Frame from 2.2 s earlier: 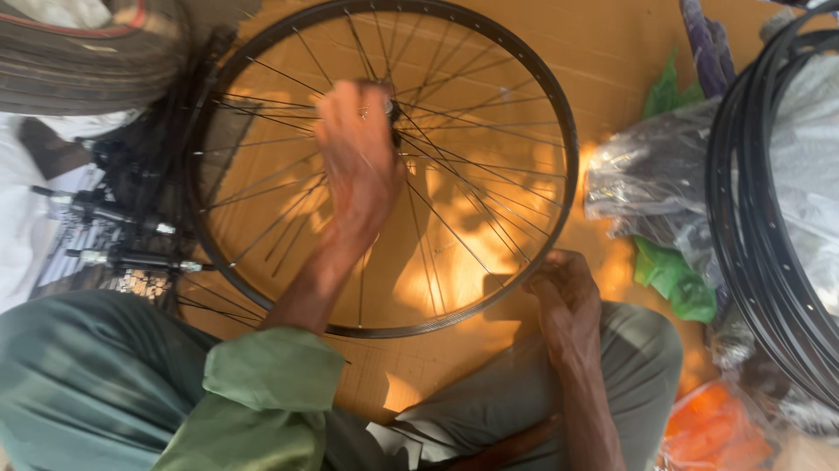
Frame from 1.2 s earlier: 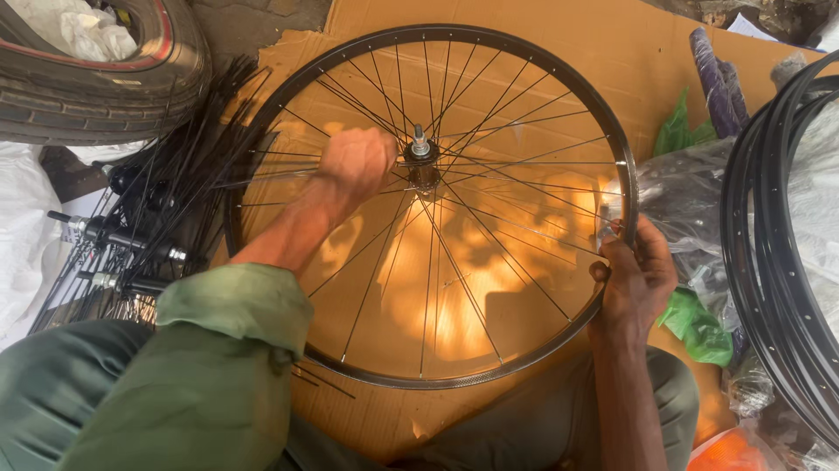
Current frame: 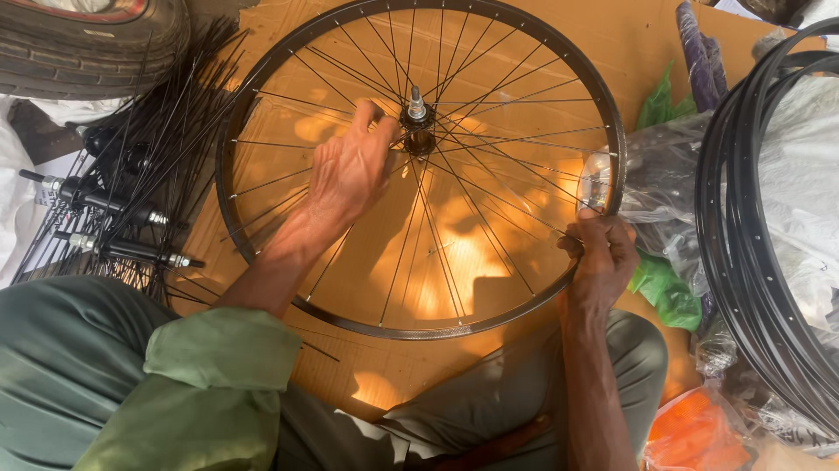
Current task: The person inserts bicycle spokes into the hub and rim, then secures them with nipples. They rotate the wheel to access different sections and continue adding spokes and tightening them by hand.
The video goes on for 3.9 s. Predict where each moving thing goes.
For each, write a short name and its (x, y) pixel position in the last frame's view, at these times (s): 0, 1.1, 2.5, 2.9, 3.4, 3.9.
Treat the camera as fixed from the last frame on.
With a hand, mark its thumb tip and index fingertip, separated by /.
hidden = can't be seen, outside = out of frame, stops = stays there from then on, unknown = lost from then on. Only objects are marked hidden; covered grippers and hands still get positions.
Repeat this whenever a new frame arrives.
left hand: (377, 159)/(392, 136) (431, 178)/(410, 178) (576, 251)/(574, 255) (566, 242)/(577, 242) (565, 249)/(576, 249) (566, 250)/(580, 246)
right hand: (595, 212)/(581, 219) (600, 222)/(576, 232) (689, 406)/(684, 394) (612, 449)/(609, 439) (687, 464)/(686, 451) (611, 275)/(606, 260)

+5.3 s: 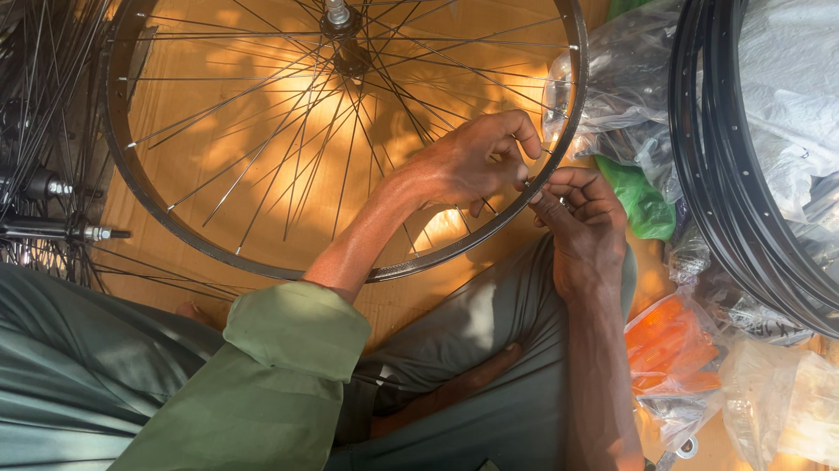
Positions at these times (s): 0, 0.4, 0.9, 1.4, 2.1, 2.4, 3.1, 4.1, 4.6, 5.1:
black spoked bicycle wheel: (347, 75) (348, 70) (349, 76) (347, 75) (355, 50) stops
handful of silver spoke nipples: (566, 203) (563, 204) (560, 207) (565, 198) hidden hidden (545, 218) (539, 222) stops
left hand: (520, 173)/(529, 155) (524, 167)/(536, 147) (524, 170)/(539, 127) (522, 177)/(543, 122) (521, 148)/(538, 129) (516, 174)/(503, 171) (502, 176)/(517, 159) (495, 188)/(517, 163) (507, 194)/(522, 153) (501, 186)/(525, 150)
right hand: (534, 194)/(544, 183) (534, 193)/(538, 184) (531, 197)/(537, 186) (563, 198)/(572, 169) (539, 201)/(533, 188) (545, 197)/(545, 180) (515, 205)/(530, 203) (504, 205)/(514, 206) stops

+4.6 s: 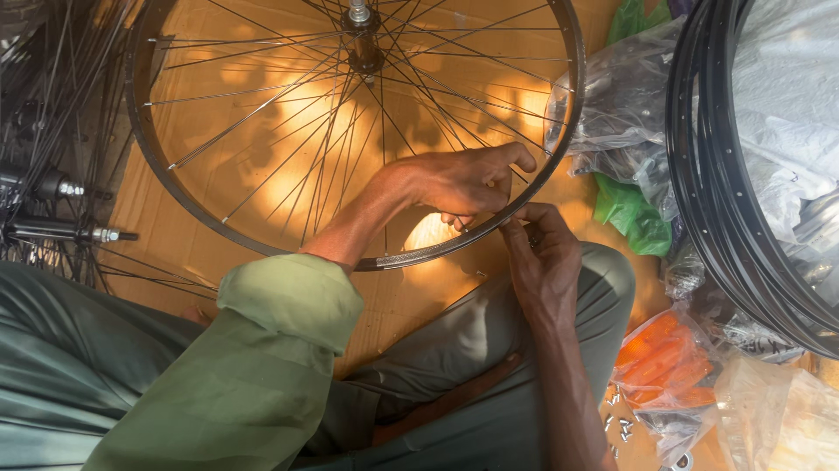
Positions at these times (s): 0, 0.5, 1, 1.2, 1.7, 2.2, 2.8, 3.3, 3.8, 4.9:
black spoked bicycle wheel: (361, 72) (360, 74) (358, 74) (360, 74) (357, 71) (363, 68) (334, 61) (324, 55) (322, 57) (327, 52)
handful of silver spoke nipples: (534, 239) (531, 235) (527, 235) (530, 236) (520, 252) hidden hidden hidden hidden hidden
left hand: (504, 208)/(519, 169) (500, 200)/(522, 167) (501, 202)/(519, 164) (499, 198)/(519, 164) (369, 52)/outside (343, 44)/outside (279, 37)/outside (296, 61)/(293, 25) (334, 68)/(307, 80) (469, 153)/(472, 135)
right hand: (507, 220)/(510, 216) (505, 220)/(507, 218) (501, 221)/(504, 216) (502, 221)/(506, 216) (524, 215)/(513, 219) (488, 220)/(509, 211) (531, 123)/(545, 103) (519, 146)/(540, 96) (540, 140)/(537, 100) (536, 137)/(543, 105)

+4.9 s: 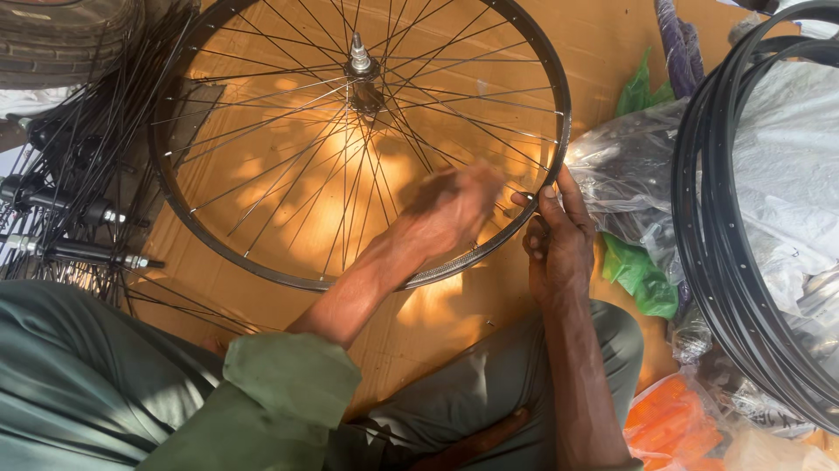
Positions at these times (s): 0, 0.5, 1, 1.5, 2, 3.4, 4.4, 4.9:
black spoked bicycle wheel: (363, 110) (363, 102) (363, 108) (364, 113) (366, 114) (366, 110) (370, 94) (379, 99)
handful of silver spoke nipples: hidden hidden hidden (552, 249) hidden (544, 239) (527, 252) (519, 257)
left hand: (485, 205)/(489, 188) (507, 205)/(506, 207) (511, 206)/(509, 190) (507, 207)/(500, 189) (504, 208)/(500, 190) (512, 197)/(525, 174) (530, 168)/(531, 145) (491, 203)/(486, 195)
right hand: (548, 194)/(556, 165) (560, 235)/(554, 219) (554, 234)/(551, 223) (517, 232)/(520, 230) (514, 224)/(521, 221) (512, 221)/(519, 215) (546, 239)/(544, 226) (527, 224)/(516, 228)

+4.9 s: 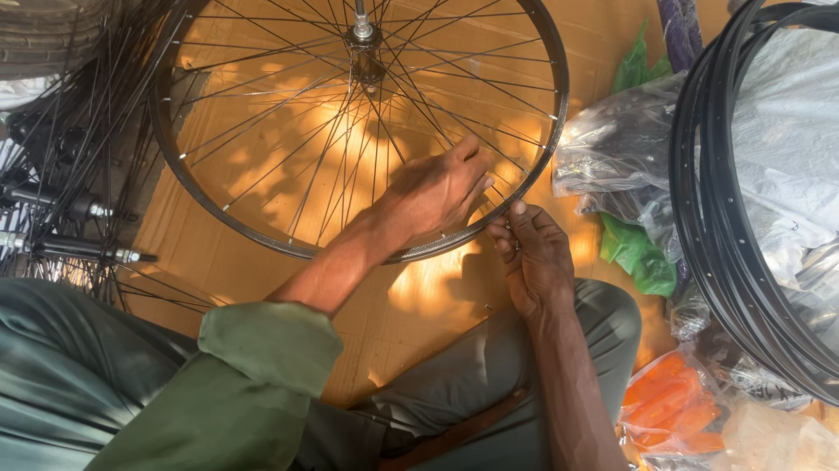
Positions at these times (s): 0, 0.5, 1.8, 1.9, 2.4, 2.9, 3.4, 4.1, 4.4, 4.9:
black spoked bicycle wheel: (364, 81) (363, 86) (361, 86) (361, 85) (363, 83) (372, 88) (369, 88) (367, 91) (369, 99) (366, 82)
left hand: (484, 187)/(479, 179) (490, 196)/(493, 187) (489, 195)/(493, 184) (489, 196)/(493, 184) (494, 203)/(489, 185) (489, 207)/(501, 185) (489, 200)/(503, 185) (486, 198)/(502, 182) (493, 205)/(507, 185) (488, 194)/(504, 177)
right hand: (521, 207)/(510, 213) (522, 223)/(519, 212) (490, 220)/(491, 222) (490, 220)/(490, 221) (492, 220)/(496, 215) stops

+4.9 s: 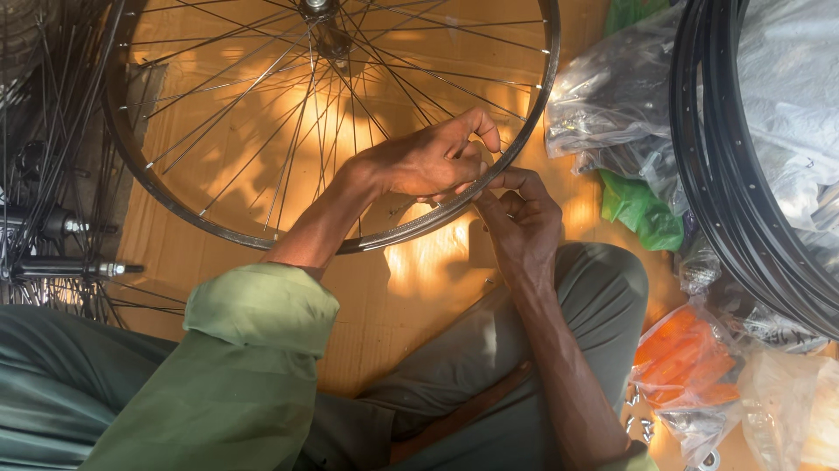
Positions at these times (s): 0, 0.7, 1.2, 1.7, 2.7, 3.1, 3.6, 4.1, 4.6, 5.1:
black spoked bicycle wheel: (330, 55) (329, 52) (329, 54) (331, 52) (333, 77) (337, 75) (332, 70) (342, 79) stops
left hand: (472, 167)/(488, 148) (475, 170)/(490, 132) (439, 104)/(453, 65) (332, 45)/outside (303, 91)/(302, 70) (302, 83)/(289, 73) (294, 68)/(279, 53) (413, 111)/(388, 129) (431, 116)/(401, 104) (506, 176)/(508, 178)
right hand: (475, 192)/(486, 183) (476, 192)/(485, 184) (485, 190)/(486, 186) (458, 203)/(488, 184) (542, 186)/(539, 153) (550, 196)/(551, 181) (541, 178)/(536, 184) (544, 174)/(536, 178) (549, 174)/(542, 171) (534, 189)/(538, 180)

